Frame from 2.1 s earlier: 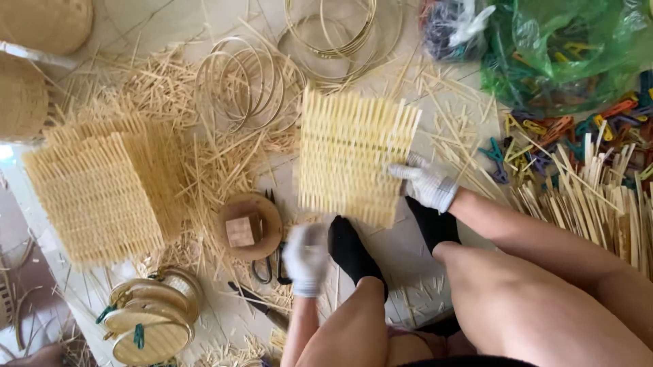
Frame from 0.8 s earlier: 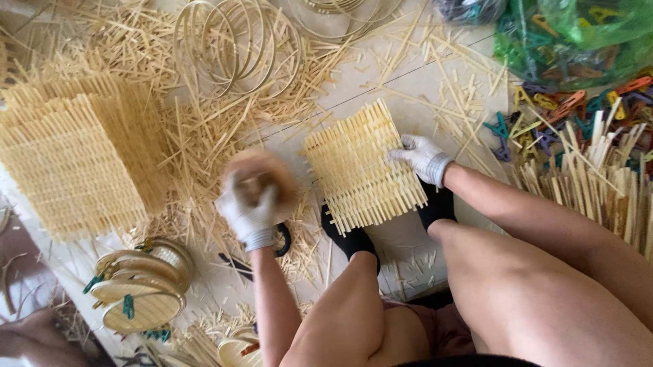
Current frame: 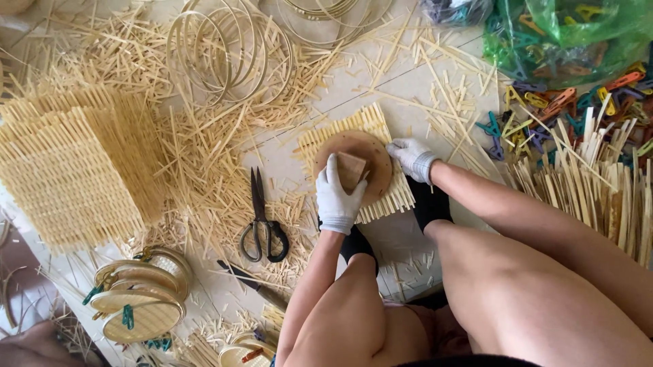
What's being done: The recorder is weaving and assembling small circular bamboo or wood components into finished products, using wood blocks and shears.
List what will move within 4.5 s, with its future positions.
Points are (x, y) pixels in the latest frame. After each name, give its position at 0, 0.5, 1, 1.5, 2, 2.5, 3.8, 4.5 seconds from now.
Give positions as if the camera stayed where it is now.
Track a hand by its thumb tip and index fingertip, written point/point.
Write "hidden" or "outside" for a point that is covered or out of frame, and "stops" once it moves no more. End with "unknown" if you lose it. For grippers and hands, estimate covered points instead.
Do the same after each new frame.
woven bamboo mat: (354, 163) (355, 164) (356, 164) (358, 163) (359, 128) (349, 157) (341, 156) (340, 156)
round wooden mold with block handle: (352, 169) (353, 167) (354, 168) (354, 169) (359, 156) hidden hidden hidden
left hand: (364, 183)/(331, 153) (365, 183)/(334, 152) (364, 184)/(334, 154) (362, 182)/(329, 157) (269, 213)/(256, 204) (330, 190)/(339, 163) (346, 212)/(346, 165) (347, 210)/(347, 168)
right hand: (387, 147)/(384, 149) (388, 145)/(384, 148) (388, 144)/(385, 144) (379, 138)/(370, 145) (391, 156)/(379, 138) (380, 170)/(356, 176) (381, 204)/(361, 157) (380, 194)/(361, 153)

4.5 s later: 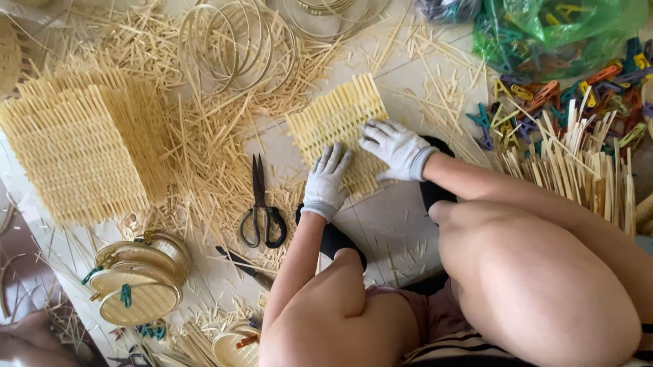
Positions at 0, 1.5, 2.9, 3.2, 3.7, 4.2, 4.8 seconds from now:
woven bamboo mat: (343, 138) (360, 151) (345, 132) (352, 138) (363, 145) (362, 138) (369, 154)
left hand: (348, 191)/(349, 149) (340, 152)/(315, 120) (377, 182)/(353, 142) (377, 183)/(354, 143) (387, 186)/(363, 145) (349, 155)/(352, 138) (346, 168)/(334, 148)
right hand: (380, 175)/(363, 134) (377, 154)/(353, 97) (370, 170)/(359, 129) (340, 143)/(333, 111) (331, 137)/(330, 119) (381, 137)/(396, 114) (393, 148)/(385, 130)

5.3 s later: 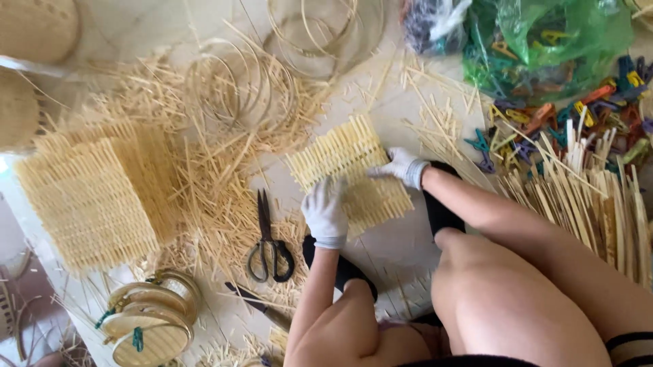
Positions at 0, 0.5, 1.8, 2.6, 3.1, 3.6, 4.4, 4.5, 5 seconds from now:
woven bamboo mat: (349, 175) (351, 177) (341, 180) (341, 180) (341, 180) (341, 180) (359, 202) stops
thin bamboo hoop: hidden (333, 21) (330, 183) (337, 181) (341, 182) (343, 184) (361, 208) stops
left hand: (332, 202)/(340, 176) (341, 196)/(347, 177) (289, 200)/(274, 186) (300, 196)/(293, 193) (307, 197)/(298, 192) (309, 201)/(298, 187) (328, 220)/(320, 207) (327, 218)/(321, 204) (328, 192)/(324, 185)
right hand: (369, 172)/(370, 162) (354, 89)/(349, 67) (365, 166)/(355, 162) (361, 154)/(362, 148) (362, 157)/(363, 148) (365, 163)/(362, 153) (386, 185)/(383, 175) (388, 183)/(385, 173) (360, 170)/(358, 164)

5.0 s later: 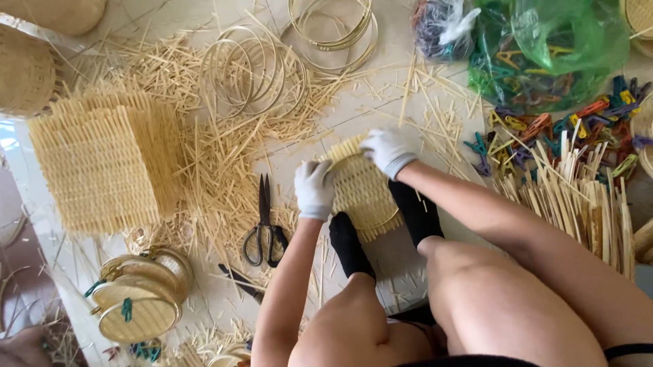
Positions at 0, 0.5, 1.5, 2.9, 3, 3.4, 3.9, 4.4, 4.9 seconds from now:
woven bamboo mat: (361, 188) (366, 193) (362, 192) (364, 201) (366, 203) (364, 189) (366, 190) stops
left hand: (333, 171)/(330, 163) (336, 166)/(341, 158) (333, 167)/(337, 151) (374, 228)/(389, 241) (378, 233)/(387, 240) (348, 210)/(350, 222) (342, 170)/(341, 169) (340, 170)/(343, 160) (342, 164)/(344, 159)
right hand: (365, 154)/(364, 149) (371, 155)/(359, 151) (347, 150)/(354, 153) (313, 208)/(331, 202) (314, 203)/(330, 201) (334, 147)/(349, 159) (392, 166)/(394, 157) (363, 158)/(348, 152) (348, 155)/(355, 155)

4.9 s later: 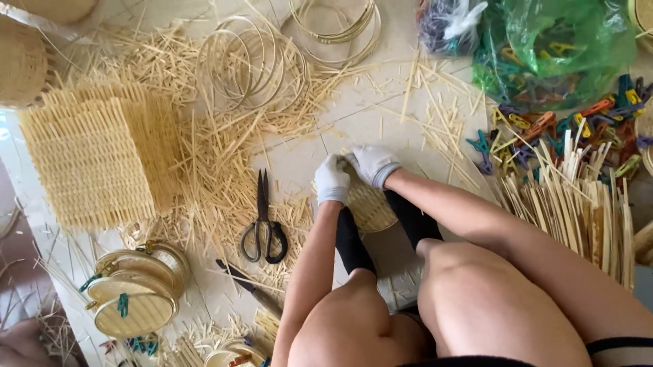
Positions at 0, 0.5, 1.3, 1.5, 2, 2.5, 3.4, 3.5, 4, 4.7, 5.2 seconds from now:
woven bamboo mat: (364, 194) (368, 198) (366, 199) (372, 195) (369, 198) (355, 184) (350, 179) (350, 175) (354, 181) (349, 167) (377, 145)
round wooden mold with block handle: hidden hidden hidden hidden hidden hidden hidden (359, 189) (365, 190) (353, 173) (377, 146)
thin bamboo hoop: (364, 194) (368, 198) (366, 199) (372, 195) (369, 198) (355, 184) (346, 174) (347, 170) (350, 176) (346, 162) hidden
left hand: (340, 162)/(342, 157) (341, 165)/(342, 160) (334, 185)/(332, 178) (334, 186)/(326, 175) (329, 190)/(330, 192) (319, 188)/(319, 194) (312, 183)/(316, 181) (313, 186)/(318, 191) (351, 194)/(338, 166) (331, 183)/(318, 168) (310, 196)/(297, 183)
right hand: (347, 153)/(354, 152) (346, 156)/(351, 160) (333, 172)/(338, 170) (339, 164)/(339, 152) (346, 155)/(356, 156) (383, 155)/(386, 149) (394, 170)/(366, 152) (383, 193)/(369, 150) (368, 169)/(354, 153) (354, 171)/(351, 128) (366, 166)/(361, 128)

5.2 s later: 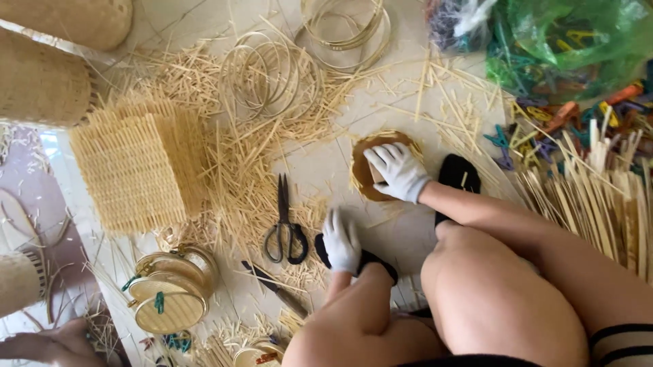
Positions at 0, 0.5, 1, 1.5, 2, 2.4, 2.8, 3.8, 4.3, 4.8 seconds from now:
woven bamboo mat: (386, 166) (349, 138) (338, 140) (352, 155) (345, 162) (362, 173) (374, 173) (375, 169) (373, 163) (368, 160)
round wooden mold with block handle: (386, 167) (354, 139) (342, 140) (352, 155) (347, 160) (360, 162) (361, 174) (363, 167) (363, 156) (354, 168)
thin bamboo hoop: hidden hidden hidden hidden hidden (366, 177) (378, 175) (383, 169) (382, 163) (373, 161)
black shears: (285, 223) (285, 223) (285, 223) (285, 223) (275, 230) (316, 248) (342, 230) (355, 224) (354, 219) (351, 214)
left hand: (324, 216)/(312, 204) (297, 242)/(283, 232) (272, 261)/(256, 253) (279, 249)/(264, 243) (285, 251)/(269, 246) (330, 265)/(316, 267) (338, 248)/(328, 239) (353, 238)/(347, 235) (350, 236)/(345, 231) (350, 226)/(345, 218)
right hand: (377, 187)/(369, 150) (336, 169)/(343, 118) (322, 168)/(326, 112) (356, 169)/(353, 154) (370, 168)/(362, 164) (379, 175)/(369, 157) (382, 180)/(365, 174) (387, 178)/(366, 131) (383, 177)/(371, 122) (368, 187)/(353, 141)

